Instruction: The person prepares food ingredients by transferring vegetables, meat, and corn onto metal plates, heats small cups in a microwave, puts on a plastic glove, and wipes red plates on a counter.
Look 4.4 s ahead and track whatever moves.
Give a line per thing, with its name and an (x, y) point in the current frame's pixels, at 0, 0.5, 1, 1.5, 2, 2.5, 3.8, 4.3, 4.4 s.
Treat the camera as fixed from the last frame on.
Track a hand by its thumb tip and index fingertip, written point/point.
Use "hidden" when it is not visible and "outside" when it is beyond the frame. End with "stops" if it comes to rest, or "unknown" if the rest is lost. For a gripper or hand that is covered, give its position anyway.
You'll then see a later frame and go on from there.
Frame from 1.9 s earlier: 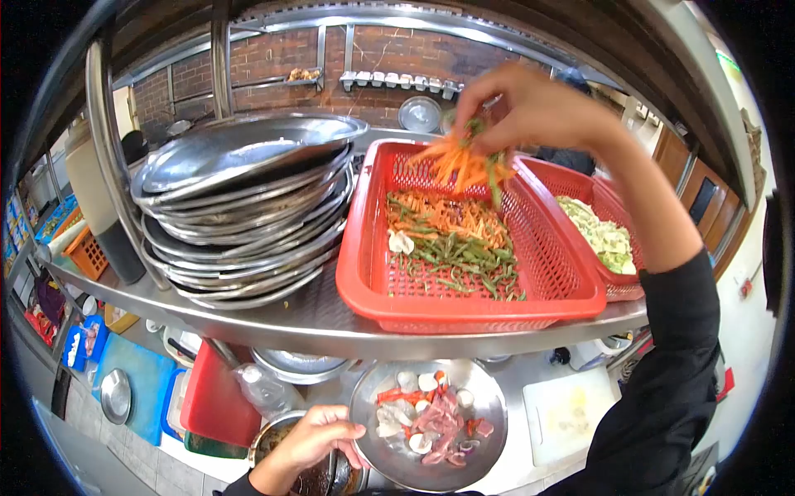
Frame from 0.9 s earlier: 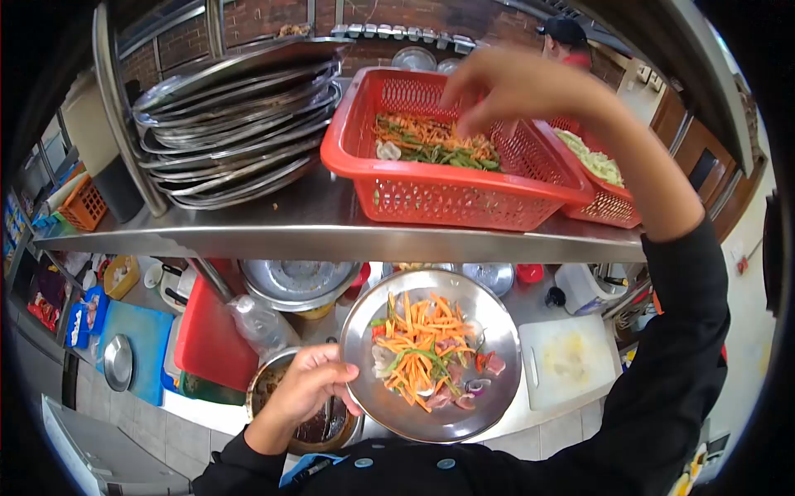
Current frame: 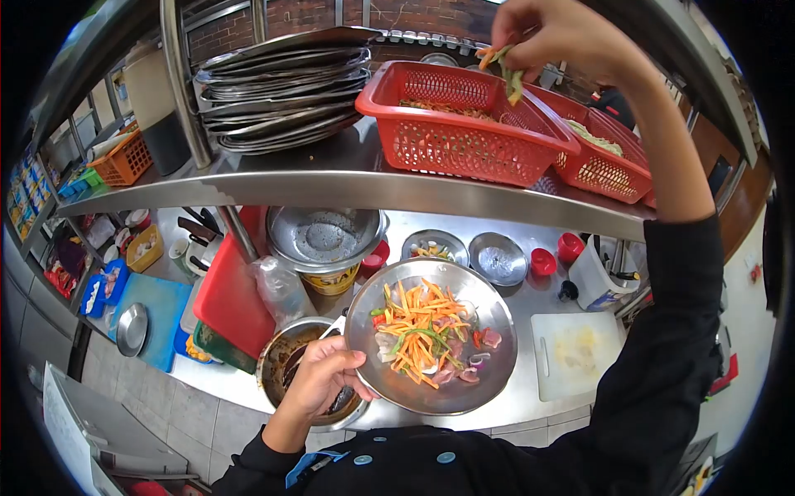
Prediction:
round metal plate with meat and vegetables: (430, 336) (478, 346) (452, 337) (448, 295) (448, 295) (448, 295) hidden hidden hidden
handful of carrot strips and green beans: (420, 327) (466, 345) (446, 341) (444, 296) (444, 296) (444, 296) hidden hidden hidden
pinch of green beans and carrot strips: (503, 68) (489, 331) hidden hidden hidden hidden hidden hidden hidden
left hand: (358, 355)/(374, 354) (437, 383)/(442, 384) (448, 371)/(448, 368) (445, 411)/(452, 399) (208, 479)/(208, 466) (128, 408)/(130, 399) (107, 280)/(109, 275) (65, 254)/(67, 246) (51, 220)/(52, 217)
right hand: (518, 59)/(517, 56) (525, 322)/(515, 315) (525, 381)/(521, 377) (463, 390)/(457, 387) (172, 443)/(166, 440) (146, 341)/(155, 333) (54, 181)/(56, 178) (73, 186)/(76, 186) (73, 184)/(75, 182)

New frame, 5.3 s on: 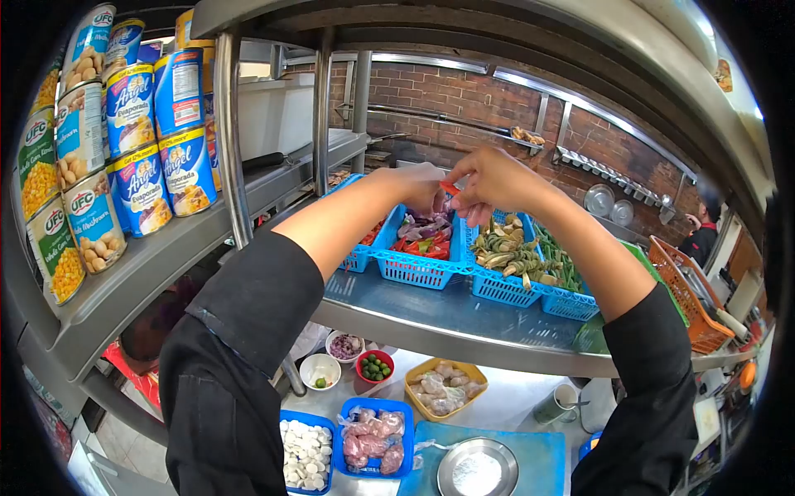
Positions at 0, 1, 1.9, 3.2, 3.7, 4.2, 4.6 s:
red onion pieces: hidden hidden hidden (477, 192) (461, 192) hidden hidden
left hand: (429, 213)/(437, 203) (397, 209)/(410, 201) (418, 235)/(414, 225) (403, 223)/(432, 219) (423, 220)/(424, 222) (427, 235)/(431, 225) (414, 210)/(421, 213)
right hand: (457, 201)/(449, 190) (428, 202)/(424, 197) (433, 243)/(423, 231) (461, 177)/(461, 195) (435, 190)/(447, 197) (449, 221)/(456, 210) (451, 246)/(442, 223)

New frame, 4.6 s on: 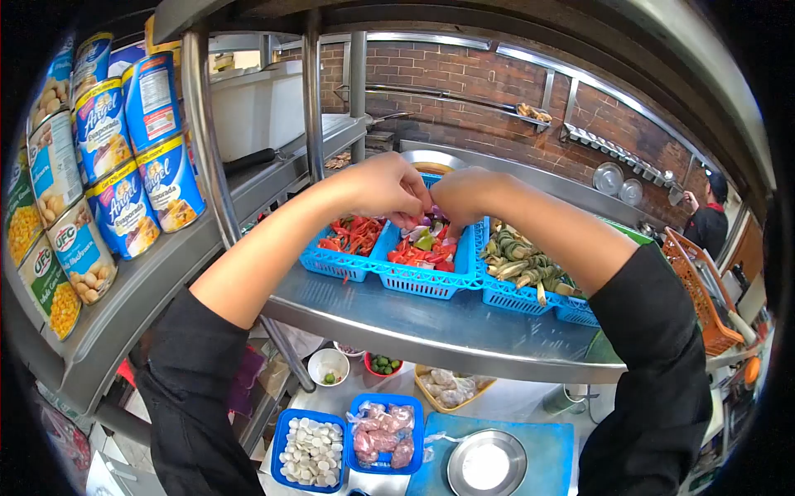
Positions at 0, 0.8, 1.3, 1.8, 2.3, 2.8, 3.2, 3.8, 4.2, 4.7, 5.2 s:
red pepper pieces: hidden (389, 260) (461, 452) (483, 470) (483, 470) (483, 470) (483, 470) (483, 470) (483, 470) (483, 470) hidden
red onion pieces: hidden (437, 189) (495, 448) (496, 470) (496, 470) (496, 470) (496, 470) (496, 470) (496, 470) (496, 470) hidden
knotted lemongrass bundle: hidden hidden hidden (566, 286) (556, 268) (504, 444) (483, 485) stops
ginger slice: hidden hidden hidden hidden hidden (506, 201) (494, 410) (489, 454) stops
green onion stalks: hidden hidden hidden hidden hidden hidden hidden (574, 264) (597, 234) (656, 345) (478, 470)
left hand: (417, 212)/(425, 213) (385, 258)/(399, 252) (461, 461)/(468, 457) (573, 273)/(574, 256) (617, 297)/(609, 282) (510, 473)/(512, 455) (560, 425)/(549, 410) (485, 473)/(480, 470) (482, 479)/(475, 476) (621, 263)/(626, 248) (491, 479)/(503, 467)
right hand: (459, 246)/(449, 219) (413, 188)/(434, 197) (491, 452)/(492, 445) (608, 420)/(606, 413) (602, 214)/(597, 209) (539, 203)/(535, 198) (609, 308)/(608, 300) (578, 268)/(592, 255) (602, 236)/(610, 234) (673, 352)/(676, 349) (510, 458)/(509, 455)

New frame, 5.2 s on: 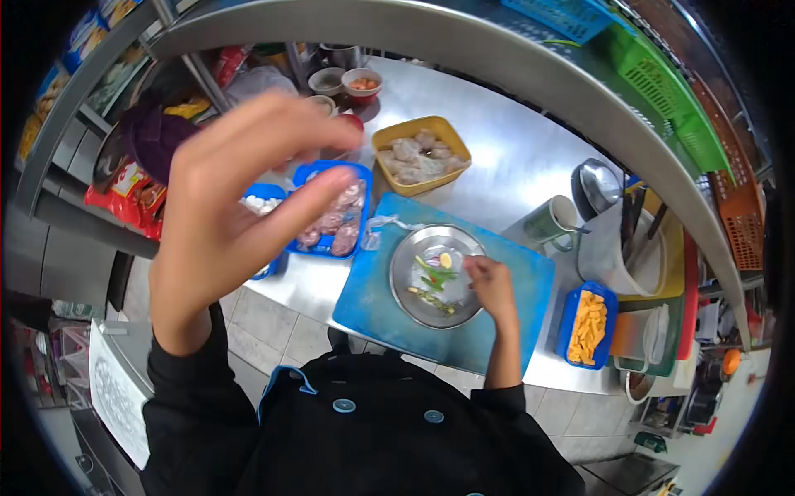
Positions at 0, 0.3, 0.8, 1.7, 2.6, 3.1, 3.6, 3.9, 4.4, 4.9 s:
scrap of clear plastic: (383, 226) (387, 225) (218, 301) hidden hidden hidden hidden (251, 152) (238, 110) hidden
round red bin lid: hidden hidden (87, 243) (149, 188) (184, 184) stops
left hand: (333, 177)/(347, 141) (164, 328)/(159, 315) (118, 339)/(118, 331) (74, 281)/(75, 279) (79, 210)/(69, 205) (118, 132)/(116, 115) (164, 104)/(174, 87) (180, 119)/(185, 109) (179, 118)/(183, 110) (129, 139)/(127, 137)
right hand: (466, 266)/(467, 263) (402, 247)/(401, 227) (183, 304)/(186, 300) (132, 182)/(133, 179) (106, 173)/(107, 171) (152, 140)/(153, 138) (196, 125)/(203, 126) (243, 143)/(251, 146) (225, 106)/(231, 100) (187, 93)/(191, 94)

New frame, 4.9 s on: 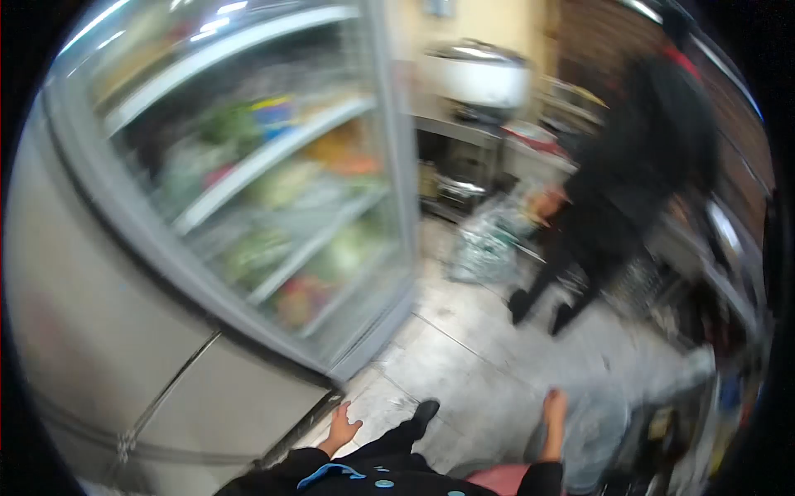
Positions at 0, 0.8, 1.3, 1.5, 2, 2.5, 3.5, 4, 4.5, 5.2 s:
right hand: (547, 394)/(548, 391) outside outside outside (86, 450)/(85, 449) (88, 444)/(86, 442) unknown

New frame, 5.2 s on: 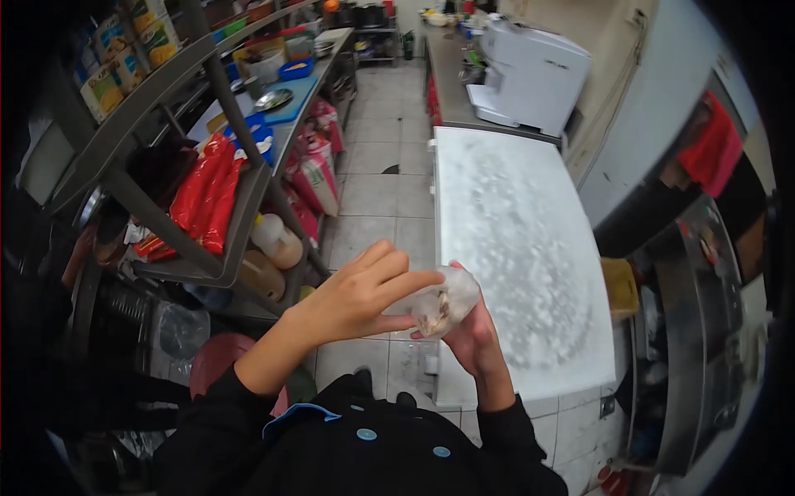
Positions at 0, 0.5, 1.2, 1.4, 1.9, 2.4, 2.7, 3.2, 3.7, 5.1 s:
small clear plastic bag of meat: (442, 301) (340, 148) (310, 78) (288, 76) (262, 94) (257, 95) (260, 87) (265, 87) (260, 91) (250, 113)
pale chunk of meat: hidden hidden hidden hidden (262, 90) (262, 87) (258, 93) (280, 88) (280, 88) hidden
pale chunk of meat: hidden hidden hidden hidden (252, 112) (252, 112) (252, 112) (252, 112) (252, 112) (282, 98)
left hand: (412, 316)/(433, 277) (339, 133)/(337, 125) (305, 72)/(305, 74) (283, 71)/(283, 72) (253, 89)/(251, 94) (257, 96)/(249, 97) (260, 86)/(250, 91) (266, 87)/(258, 88) (259, 88)/(254, 92) (247, 111)/(243, 117)
right hand: (484, 318)/(460, 269) (355, 146)/(348, 150) (321, 76)/(315, 80) (299, 74)/(293, 76) (271, 92)/(267, 94) (262, 86)/(259, 86) (259, 93)/(257, 92) (270, 86)/(263, 90) (268, 88)/(263, 88) (284, 95)/(280, 95)

